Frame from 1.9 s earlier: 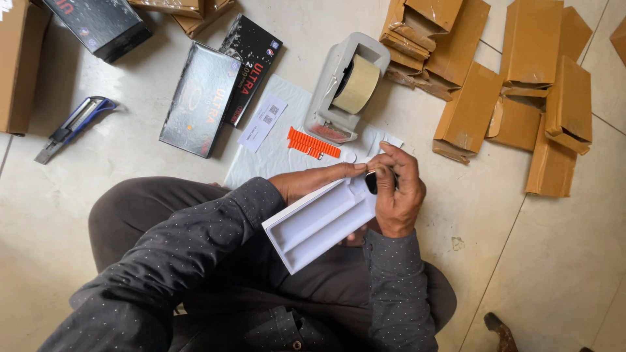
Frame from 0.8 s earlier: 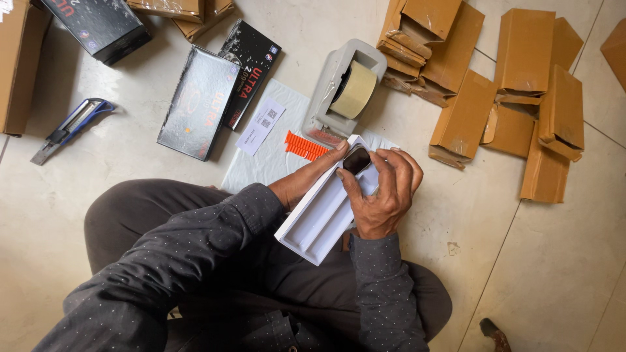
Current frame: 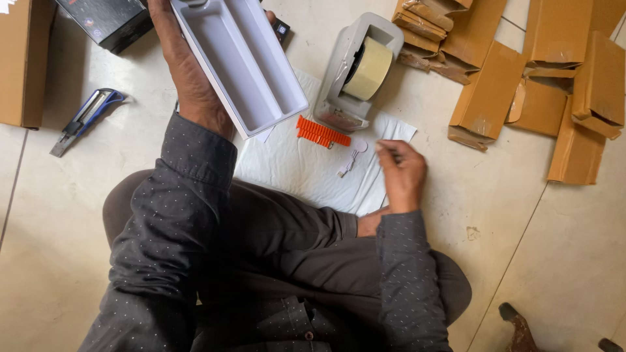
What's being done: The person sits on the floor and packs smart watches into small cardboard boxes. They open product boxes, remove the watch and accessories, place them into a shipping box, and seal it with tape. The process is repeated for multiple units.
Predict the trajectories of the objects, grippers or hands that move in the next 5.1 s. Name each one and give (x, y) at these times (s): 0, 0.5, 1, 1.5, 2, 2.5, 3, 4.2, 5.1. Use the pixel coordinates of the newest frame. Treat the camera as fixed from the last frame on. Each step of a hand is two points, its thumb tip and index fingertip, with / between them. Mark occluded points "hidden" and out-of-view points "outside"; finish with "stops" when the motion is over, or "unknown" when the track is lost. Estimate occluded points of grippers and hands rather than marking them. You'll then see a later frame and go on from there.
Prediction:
white watch box tray: (240, 59) (254, 70) (263, 71) (271, 71) (321, 114) (333, 133) (237, 56) (319, 117) (212, 54)
smart watch body: (194, 2) (221, 10) (233, 10) (244, 10) (310, 59) (329, 88) (179, 2) (305, 69) (132, 3)
long orange watch strap: (325, 130) (325, 130) (311, 142) (308, 158) (337, 141) (339, 145) (246, 47) (324, 127) (228, 36)
orange watch strap with buckle: (316, 138) (316, 138) (316, 138) hidden hidden hidden (309, 135) (335, 128) (233, 31)
white charging cable: (352, 158) hidden hidden hidden hidden hidden hidden hidden (340, 177)
left hand: (154, 9)/outside (181, 21)/(262, 5) (195, 25)/(271, 5) (211, 7)/(278, 2) (281, 51)/(327, 55) (316, 78)/(352, 93) outside (289, 59)/(322, 64) (91, 9)/outside
right hand: (381, 147)/(381, 141) (328, 165)/(334, 140) (324, 154)/(325, 129) (315, 167)/(327, 157) (362, 144)/(363, 144) (349, 144)/(362, 161) (310, 147)/(319, 136) (342, 138)/(348, 136) (334, 172)/(351, 180)

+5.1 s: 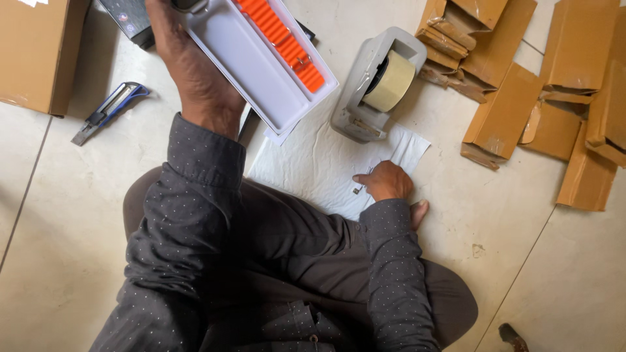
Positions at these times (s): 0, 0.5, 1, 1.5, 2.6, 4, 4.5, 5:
white watch box tray: (256, 57) (279, 64) (360, 133) (363, 136) (242, 47) (369, 176) (364, 171) (385, 143)
smart watch body: (189, 4) (238, 6) (354, 88) (357, 93) outside (376, 134) (371, 128) (430, 129)
long orange watch strap: (283, 41) (307, 75) (377, 130) (379, 130) (270, 35) (374, 207) (370, 192) (366, 161)
orange watch strap with buckle: (277, 35) (304, 67) (379, 122) (380, 125) (264, 27) (377, 202) (373, 187) (374, 160)
white charging cable: (360, 185) (372, 163) (371, 148) (349, 157) (254, 71) (349, 224) (340, 221) hidden
white QR code leaflet: (277, 136) (277, 136) (277, 136) (277, 136) (275, 134) (369, 185) (356, 182) (371, 134)
left hand: (154, 8)/outside outside (342, 76)/(379, 82) (344, 81)/(379, 93) outside (369, 116)/(389, 139) (363, 112)/(381, 131) (315, 55)/(289, 41)
right hand: (355, 179)/(371, 188) (361, 179)/(359, 153) (371, 169)/(370, 150) (354, 159)/(369, 143) (287, 105)/(311, 85) (388, 170)/(390, 167) (392, 163)/(403, 156) (407, 165)/(400, 157)

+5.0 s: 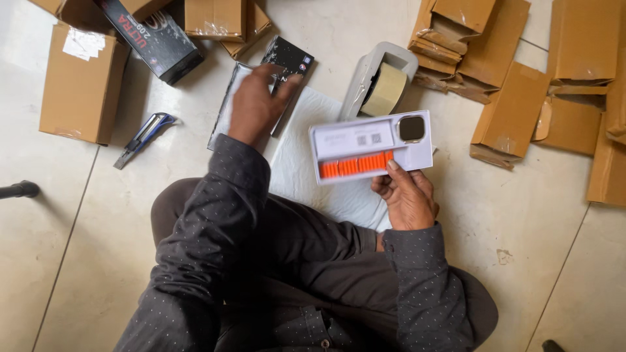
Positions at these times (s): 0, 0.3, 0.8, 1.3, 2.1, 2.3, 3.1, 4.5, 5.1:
white watch box tray: (372, 147) (388, 136) (414, 143) (417, 207) (430, 217) (424, 217) hidden hidden hidden
smart watch body: (411, 128) (429, 137) (458, 147) (463, 195) hidden hidden hidden hidden hidden
long orange watch strap: (356, 165) (366, 147) (388, 151) (390, 211) hidden hidden hidden hidden hidden
orange watch strap with buckle: (364, 163) (372, 149) (395, 153) (401, 212) hidden hidden hidden hidden hidden
white QR code leaflet: (354, 139) (374, 121) (398, 122) hidden hidden hidden hidden hidden hidden
black ULTRA watch box lid: (231, 106) (244, 93) (300, 115) (448, 201) (441, 198) (425, 192) (346, 167) (341, 162) (341, 162)
left hand: (299, 79)/(280, 72) (274, 123)/(222, 71) (315, 143)/(272, 69) (422, 233)/(454, 156) (412, 259)/(492, 204) (407, 224)/(484, 207) (355, 203)/(384, 175) (373, 242)/(355, 235) (369, 236)/(351, 234)
right hand: (395, 164)/(389, 158) (398, 160)/(395, 153) (419, 169)/(416, 162) (428, 225)/(422, 213) (439, 225)/(434, 206) (433, 226)/(424, 206) (417, 192)/(410, 182) (422, 161)/(411, 153) (437, 152)/(429, 146)

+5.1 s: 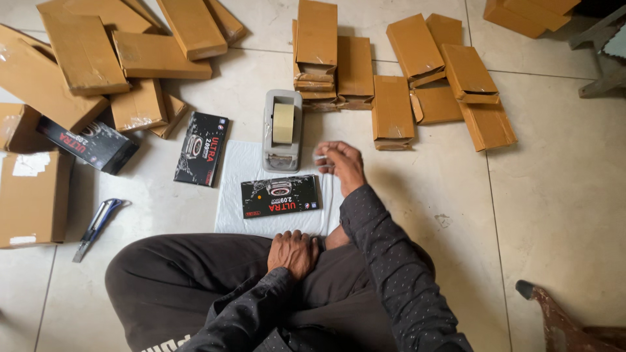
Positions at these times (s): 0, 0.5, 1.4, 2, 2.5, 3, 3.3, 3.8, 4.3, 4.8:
black ULTRA watch box lid: (281, 196) (281, 196) (281, 196) (281, 196) (281, 196) (281, 196) (281, 196) (289, 188) (297, 181) (317, 192)
small brown cardboard box: (416, 48) (416, 48) (410, 48) (410, 35) (317, 159) (293, 192) (277, 196) (284, 186) (265, 197) (268, 201)
left hand: (315, 242)/(302, 248) (315, 237)/(305, 242) (312, 236)/(303, 240) (309, 237)/(300, 242) (271, 186)/(259, 171) (277, 182)/(263, 170) (278, 198)/(263, 190) (254, 189)/(250, 189) (230, 186)/(231, 204) (231, 192)/(238, 207)
right hand: (327, 149)/(321, 148) (416, 104)/(418, 100) (413, 98)/(410, 95) (432, 53)/(431, 47) (346, 177)/(348, 176) (328, 196)/(319, 185) (288, 204)/(303, 183) (298, 181)/(297, 176) (287, 205)/(293, 167) (313, 193)/(319, 178)

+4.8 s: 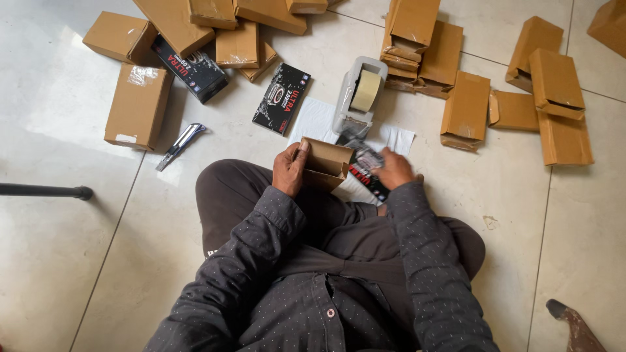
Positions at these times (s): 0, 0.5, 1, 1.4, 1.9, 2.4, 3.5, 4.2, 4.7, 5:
black ULTRA watch box lid: (370, 171) (389, 135) (362, 150) (339, 158) (337, 161) (349, 154) (345, 176) hidden hidden hidden
small brown cardboard box: (324, 166) (336, 177) (336, 180) (336, 177) (336, 170) (345, 167) (344, 211) (348, 229) (344, 206) (329, 181)
left hand: (305, 143)/(306, 159) (317, 139)/(324, 152) (313, 142)/(326, 149) (314, 140)/(325, 155) (320, 148)/(319, 142) (340, 166)/(334, 146) (339, 172)/(335, 162) (352, 201)/(344, 189) (357, 171)/(351, 152) (344, 146)/(337, 140)
right hand: (370, 168)/(380, 156) (369, 155)/(376, 140) (356, 169)/(372, 160) (351, 167)/(355, 145) (339, 179)/(341, 158) (352, 172)/(380, 152) (367, 174)/(363, 171) (359, 200)/(359, 197) (366, 164)/(363, 163) (368, 120)/(370, 124)

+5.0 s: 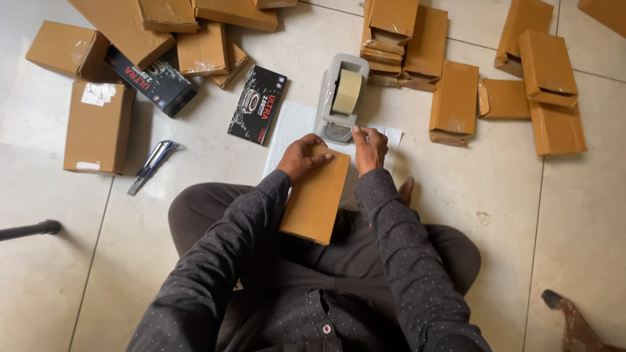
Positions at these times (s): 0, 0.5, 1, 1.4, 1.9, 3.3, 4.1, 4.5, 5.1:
small brown cardboard box: (315, 196) (320, 186) (323, 194) (320, 193) (311, 188) (331, 161) (339, 173) (343, 170) (334, 174)
strip of clear tape: hidden (334, 118) (328, 144) (324, 144) (343, 152) (332, 165) (336, 180) hidden hidden
left hand: (330, 158)/(323, 150) (331, 149)/(327, 136) (324, 155)/(324, 138) (322, 153)/(323, 141) (310, 150)/(292, 140) (327, 173)/(318, 150) (327, 193)/(339, 158) (351, 187)/(325, 170) (317, 158)/(301, 155)
right hand: (356, 127)/(358, 130) (343, 111)/(345, 121) (340, 136)/(339, 146) (334, 139)/(332, 148) (346, 145)/(344, 152) (335, 165)/(336, 179) (335, 188)/(337, 191) (340, 192)/(337, 188) (360, 178)/(359, 185)

